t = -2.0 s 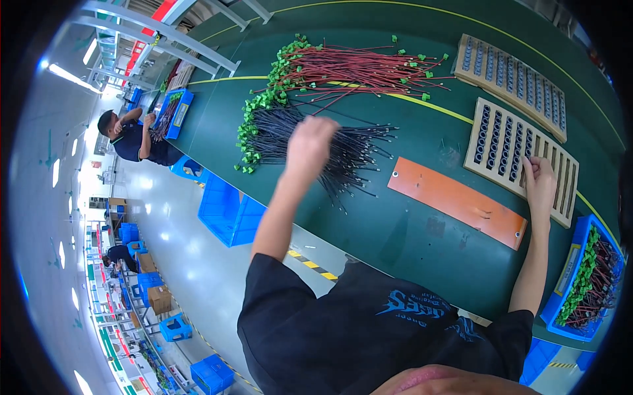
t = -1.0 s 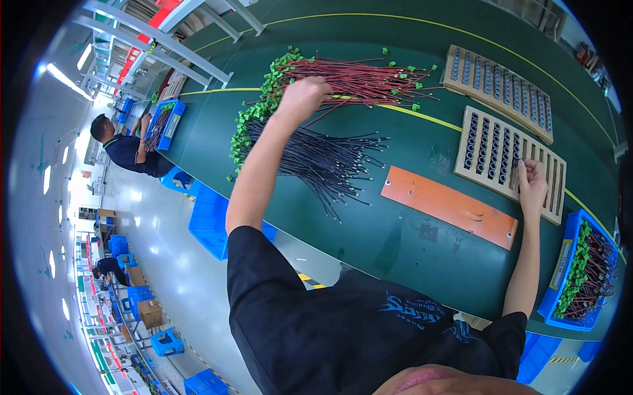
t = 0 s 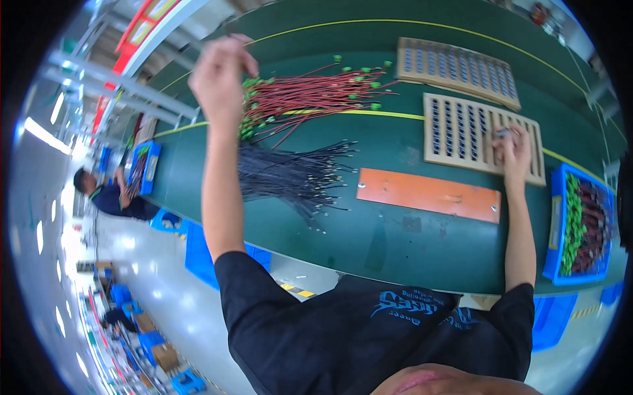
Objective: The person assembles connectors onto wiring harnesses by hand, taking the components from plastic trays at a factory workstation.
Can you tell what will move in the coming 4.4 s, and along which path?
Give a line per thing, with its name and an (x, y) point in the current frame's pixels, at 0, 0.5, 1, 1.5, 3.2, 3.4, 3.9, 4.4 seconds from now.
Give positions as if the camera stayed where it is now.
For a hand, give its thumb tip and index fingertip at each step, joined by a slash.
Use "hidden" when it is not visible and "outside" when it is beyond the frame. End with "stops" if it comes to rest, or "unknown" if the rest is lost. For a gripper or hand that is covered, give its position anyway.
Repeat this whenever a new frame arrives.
red and black wire pair with green connectors: (237, 64) (386, 180) (379, 186) (382, 187) (435, 181) (428, 185) stops
dark cylindrical ferrite core: (502, 133) (470, 178) (462, 176) (461, 178) (433, 178) (421, 183) stops
left hand: (235, 51)/(244, 53) (423, 185)/(422, 183) (426, 188)/(426, 187) (428, 191)/(428, 189) (367, 196)/(371, 175) (365, 193)/(372, 176) (367, 187)/(372, 180) (372, 203)/(376, 194)
right hand: (503, 133)/(504, 123) (462, 183)/(469, 157) (464, 181)/(467, 157) (468, 180)/(462, 164) (442, 181)/(430, 174) (429, 186)/(419, 178) stops

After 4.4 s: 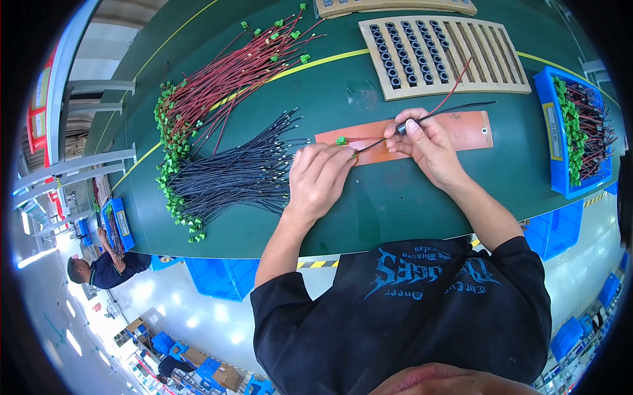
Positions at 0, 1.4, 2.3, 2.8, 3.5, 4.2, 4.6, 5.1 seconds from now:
red and black wire pair with green connectors: (413, 123) (415, 123) (384, 108) (406, 110) (414, 111) (421, 120) (408, 139) (419, 135)
dark cylindrical ferrite core: (404, 127) (400, 130) (396, 128) (427, 121) (430, 114) (427, 123) (426, 133) (410, 133)
left hand: (351, 162)/(351, 152) (336, 149)/(337, 143) (336, 99)/(337, 89) (384, 110)/(385, 100) (406, 119)/(405, 112) (418, 128)/(415, 126) (420, 140)/(414, 133) (433, 139)/(432, 119)
right hand: (412, 122)/(397, 120) (404, 128)/(391, 122) (391, 130)/(384, 126) (422, 125)/(421, 114) (437, 112)/(437, 107) (432, 122)/(432, 108) (437, 126)/(436, 126) (475, 113)/(467, 113)

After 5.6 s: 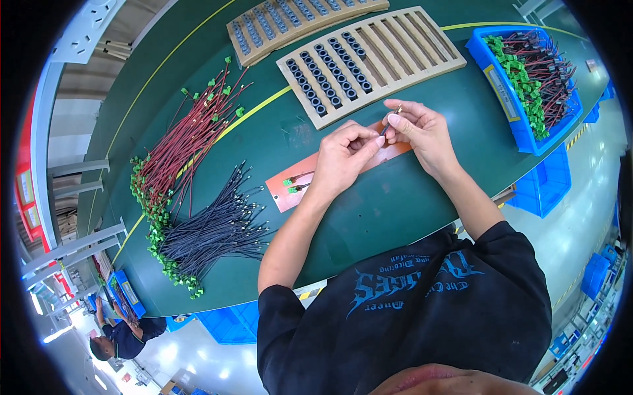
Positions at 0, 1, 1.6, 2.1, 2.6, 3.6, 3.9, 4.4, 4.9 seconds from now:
left hand: (380, 142)/(378, 139) (377, 149)/(372, 146) (366, 158)/(360, 145) (371, 154)/(368, 142) (397, 125)/(392, 112) (382, 114)/(379, 112) (374, 151)/(372, 139) (368, 153)/(366, 143) (371, 157)/(368, 142)
right hand: (392, 118)/(385, 105) (391, 121)/(382, 121) (402, 124)/(408, 126) (407, 120)/(417, 124) (410, 114)/(421, 120) (410, 101)/(416, 106) (415, 106)/(414, 110) (409, 109)/(410, 116) (413, 107)/(411, 114)

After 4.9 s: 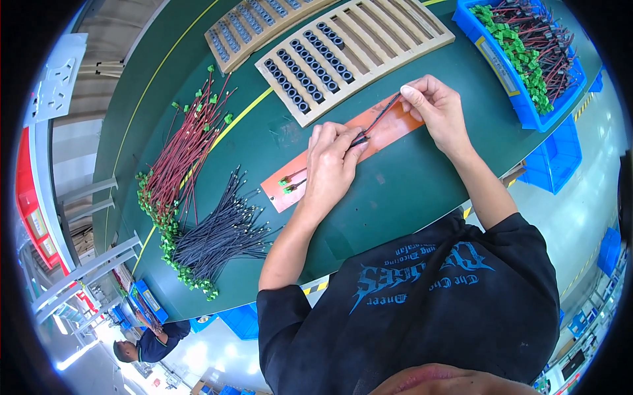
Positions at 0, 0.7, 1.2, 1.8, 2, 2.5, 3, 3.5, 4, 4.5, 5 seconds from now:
red and black wire pair with green connectors: (352, 145) (352, 145) (353, 145) (349, 151) (349, 147) (346, 142) (343, 141) (343, 137) (345, 136) (346, 139) (328, 138)
dark cylindrical ferrite core: (358, 141) (361, 138) (363, 138) (355, 145) (353, 144) (350, 138) (353, 128) (355, 126) (356, 127) (354, 130) (336, 131)
left hand: (363, 146)/(359, 131) (364, 144)/(360, 131) (363, 145)/(361, 130) (365, 151)/(359, 132) (361, 152)/(357, 133) (351, 144)/(351, 130) (299, 151)/(307, 137) (302, 166)/(302, 161) (328, 147)/(330, 146) (334, 149)/(334, 146) (321, 151)/(320, 150)
right hand: (402, 90)/(401, 96) (404, 93)/(397, 103) (386, 88)/(389, 108) (391, 124)/(382, 112) (373, 116)/(359, 120) (393, 83)/(377, 85) (402, 75)/(384, 75) (405, 72)/(388, 74) (407, 73)/(390, 77) (396, 81)/(383, 77) (353, 109)/(338, 116)

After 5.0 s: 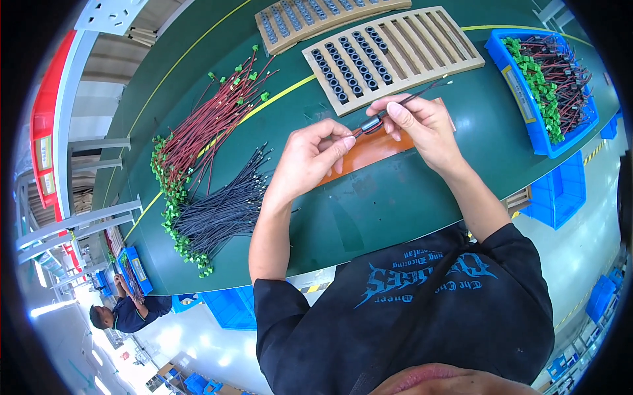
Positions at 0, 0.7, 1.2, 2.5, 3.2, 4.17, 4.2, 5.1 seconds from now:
red and black wire pair with green connectors: (362, 129) (373, 151) (371, 153) (362, 161) (366, 163) (383, 151) (383, 152) (386, 161)
dark cylindrical ferrite core: (371, 124) (373, 151) (371, 153) (361, 159) (366, 163) (383, 151) (383, 152) (386, 163)
left hand: (353, 140)/(352, 141) (362, 165)/(367, 167) (363, 165)/(367, 167) (353, 150)/(370, 145) (355, 148)/(373, 155) (375, 160)/(387, 143) (378, 163)/(390, 149) (386, 172)/(393, 157)
right hand: (391, 106)/(375, 111) (378, 129)/(367, 143) (374, 133)/(363, 145) (369, 132)/(372, 137) (384, 110)/(394, 139) (388, 105)/(372, 113) (389, 104)/(374, 113) (392, 106)/(372, 107)

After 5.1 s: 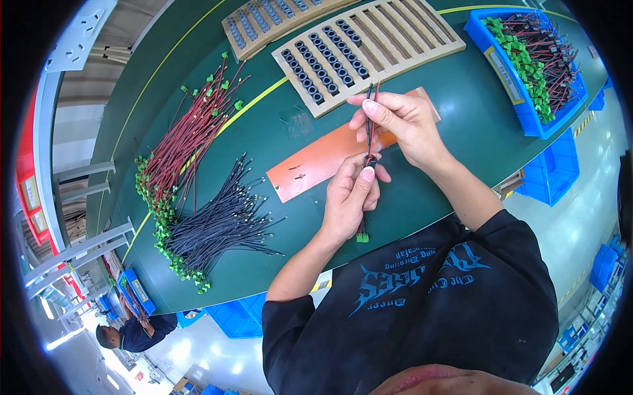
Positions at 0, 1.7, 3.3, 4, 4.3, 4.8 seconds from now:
red and black wire pair with green connectors: hidden hidden hidden (200, 190) (183, 132) (136, 144)
left hand: (371, 170)/(377, 154) (348, 248)/(348, 247) (334, 247)/(334, 243) (223, 194)/(222, 187) (195, 129)/(193, 121) (133, 139)/(133, 130)
right hand: (370, 101)/(350, 104) (489, 160)/(492, 164) (464, 200)/(468, 196) (385, 57)/(390, 62) (384, 65)/(385, 67) (370, 27)/(377, 21)

